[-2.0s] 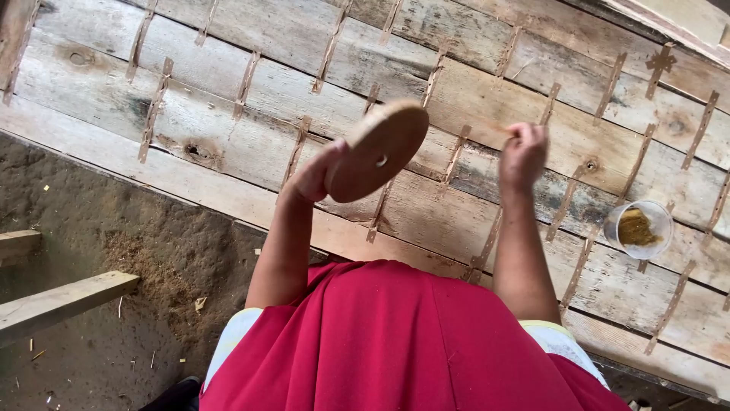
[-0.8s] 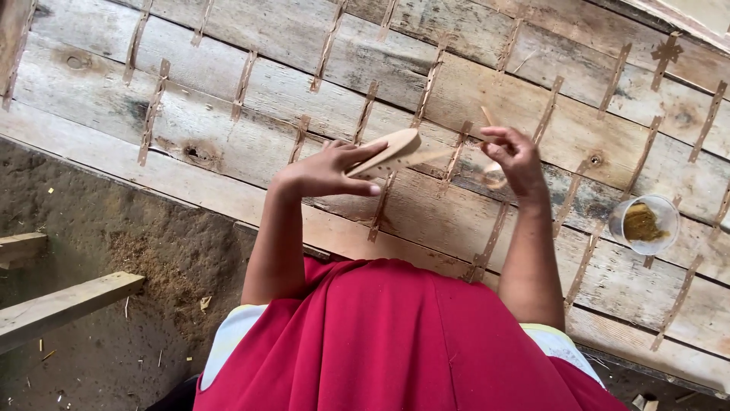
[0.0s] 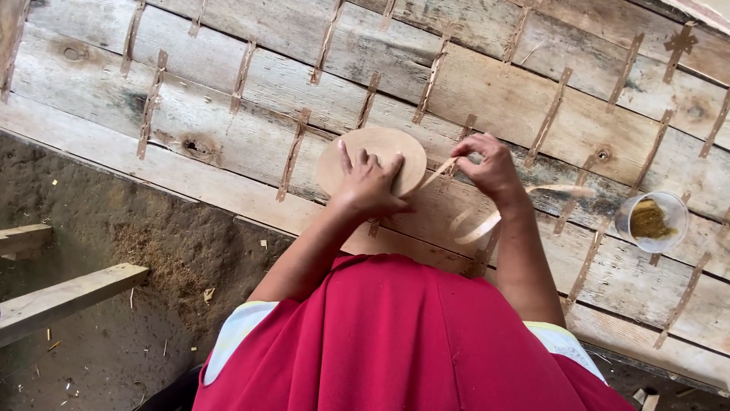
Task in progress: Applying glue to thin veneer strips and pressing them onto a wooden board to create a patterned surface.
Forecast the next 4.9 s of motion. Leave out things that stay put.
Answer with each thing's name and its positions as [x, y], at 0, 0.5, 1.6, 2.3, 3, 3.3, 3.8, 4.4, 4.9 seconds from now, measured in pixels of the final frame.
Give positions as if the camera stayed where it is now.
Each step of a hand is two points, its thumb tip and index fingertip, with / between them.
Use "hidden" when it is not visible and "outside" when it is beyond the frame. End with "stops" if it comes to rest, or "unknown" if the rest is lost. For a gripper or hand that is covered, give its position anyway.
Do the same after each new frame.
large roll of brown paper tape: [372, 163] [383, 167] [362, 150] [365, 150] [418, 174] stops
long perforated brown tape strip: [477, 231] [472, 229] [491, 201] [480, 220] [596, 236] [592, 232] [513, 243] [581, 249] [693, 318]
left hand: [410, 208]/[401, 157] [389, 220]/[405, 166] [375, 203]/[382, 148] [389, 199]/[381, 148] [585, 243]/[572, 248] [613, 233]/[603, 242] [592, 216]/[588, 226] [712, 249]/[704, 256] [722, 330]/[708, 305]
right hand: [459, 161]/[455, 160] [486, 176]/[486, 173] [403, 189]/[407, 176] [475, 164]/[470, 170] [665, 241]/[695, 219] [685, 232]/[715, 207] [583, 234]/[583, 202] [637, 232]/[620, 226] outside

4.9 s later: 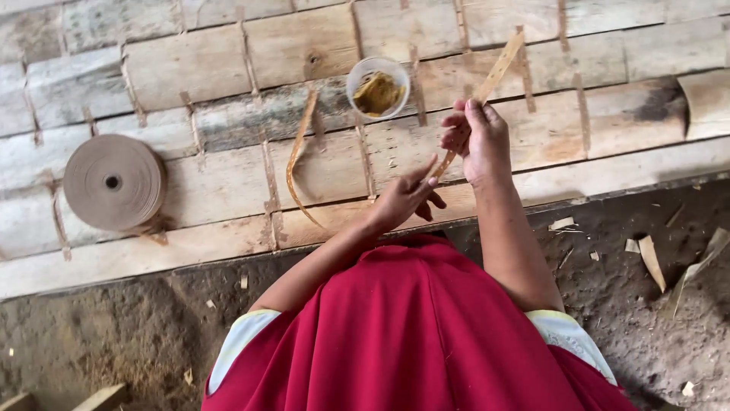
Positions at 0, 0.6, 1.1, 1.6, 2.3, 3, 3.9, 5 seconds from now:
long perforated brown tape strip: [428, 180] [492, 216] [486, 235] [478, 235] [484, 237] [484, 234] [489, 223] [480, 204]
left hand: [438, 179]/[438, 158] [522, 229]/[526, 216] [505, 198]/[520, 166] [507, 193]/[525, 166] [505, 193]/[519, 169] [497, 200]/[509, 190] [506, 210]/[510, 185] [522, 134]/[516, 138]
right hand: [476, 100]/[464, 105] [630, 133]/[612, 139] [536, 191]/[528, 199] [524, 197]/[520, 205] [519, 200]/[516, 209] [519, 202]/[516, 213] [571, 193]/[559, 202] [505, 157]/[508, 161]

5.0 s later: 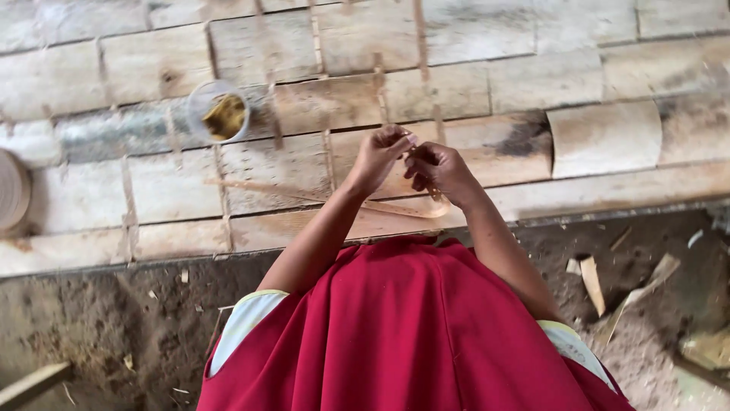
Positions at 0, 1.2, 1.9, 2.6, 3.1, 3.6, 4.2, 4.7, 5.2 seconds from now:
long perforated brown tape strip: [382, 207] [309, 103] [213, 134] [388, 119] [445, 118] [421, 113] [423, 113] [425, 121] [425, 121]
left hand: [420, 138]/[416, 142] [185, 128]/[193, 128] [144, 132]/[134, 124] outside outside outside outside [426, 21]/outside [425, 33]/[427, 7]
right hand: [407, 160]/[413, 164] [245, 165]/[248, 132] [162, 143]/[155, 81] [389, 110]/[391, 122] [445, 82]/[439, 88] [422, 63]/[420, 71] stops

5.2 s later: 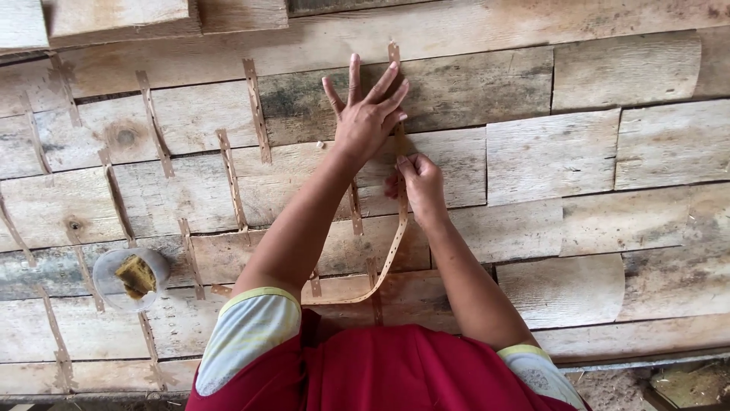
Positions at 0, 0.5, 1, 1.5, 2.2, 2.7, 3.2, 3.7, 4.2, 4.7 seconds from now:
long perforated brown tape strip: [401, 228] [403, 227] [379, 285] [360, 232] [377, 222] [367, 205] [267, 316] [167, 321] [210, 252] [199, 253]
left hand: [405, 113]/[408, 81] [413, 142]/[408, 80] [404, 153]/[407, 78] [410, 153]/[381, 71] [410, 157]/[391, 65] [399, 170]/[418, 123] [348, 312]/[345, 309] [6, 350]/[7, 334] [104, 274]/[97, 265] [54, 277]/[53, 275]
right hand: [400, 160]/[398, 168] [401, 158]/[400, 166] [365, 172]/[365, 173] [395, 84]/[441, 47] [403, 119]/[434, 75] [405, 178]/[419, 161] [342, 292]/[344, 294] [235, 309]/[233, 300] [161, 245]/[160, 233] [185, 266]/[171, 237]

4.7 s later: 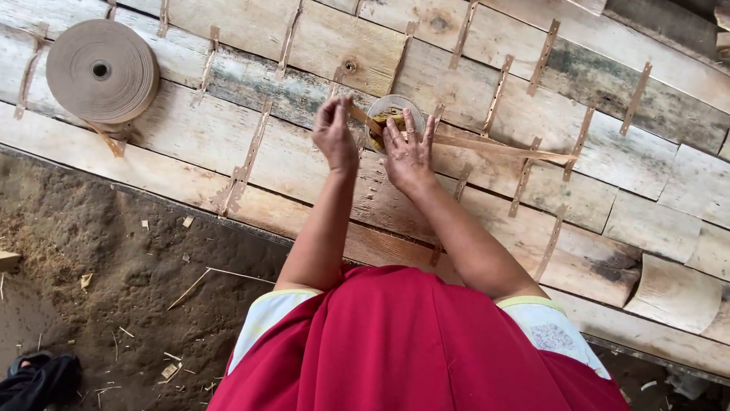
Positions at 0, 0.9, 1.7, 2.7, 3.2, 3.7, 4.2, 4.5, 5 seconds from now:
long perforated brown tape strip: [456, 142] [528, 149] [614, 257] [530, 234] [529, 239] [536, 240] [519, 266] [514, 273] [518, 275]
left hand: [344, 98]/[344, 96] [559, 85]/[578, 51] [642, 168]/[644, 165] [547, 166]/[549, 163] [532, 164]/[537, 126] [551, 168]/[566, 167] [544, 199]/[554, 174] [533, 208]/[562, 178] [540, 221]/[553, 198]
right hand: [382, 160]/[387, 130] [493, 181]/[505, 170] [614, 264]/[614, 265] [532, 236]/[528, 239] [539, 235]/[536, 236] [534, 236]/[535, 239] [529, 235]/[528, 239] [530, 236]/[528, 238] [534, 230]/[526, 237]

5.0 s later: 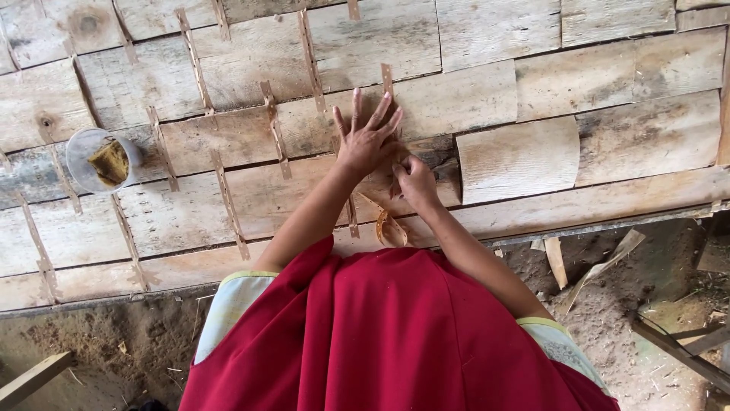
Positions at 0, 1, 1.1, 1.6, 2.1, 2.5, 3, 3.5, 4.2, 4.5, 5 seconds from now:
long perforated brown tape strip: [388, 223] [427, 173] [429, 173] [437, 168] [448, 163] [460, 157] [433, 194] [355, 197] [115, 222] [133, 201] [171, 165]
left hand: [401, 145]/[403, 111] [404, 162]/[386, 100] [402, 162]/[385, 100] [401, 158]/[385, 102] [398, 152]/[387, 77] [439, 160]/[443, 133] [401, 249]/[421, 225] [273, 261]/[307, 216] [91, 223]/[55, 171] [59, 204]/[43, 180] [86, 194]/[80, 184]
right hand: [384, 167]/[388, 174] [396, 101]/[423, 88] [393, 95]/[422, 79] [377, 63]/[421, 32] [388, 138]/[419, 107] [493, 120]/[479, 108] [479, 153]/[452, 124] [430, 84]/[427, 62] [64, 224]/[105, 201] [122, 217]/[131, 193] [141, 208]/[135, 164]

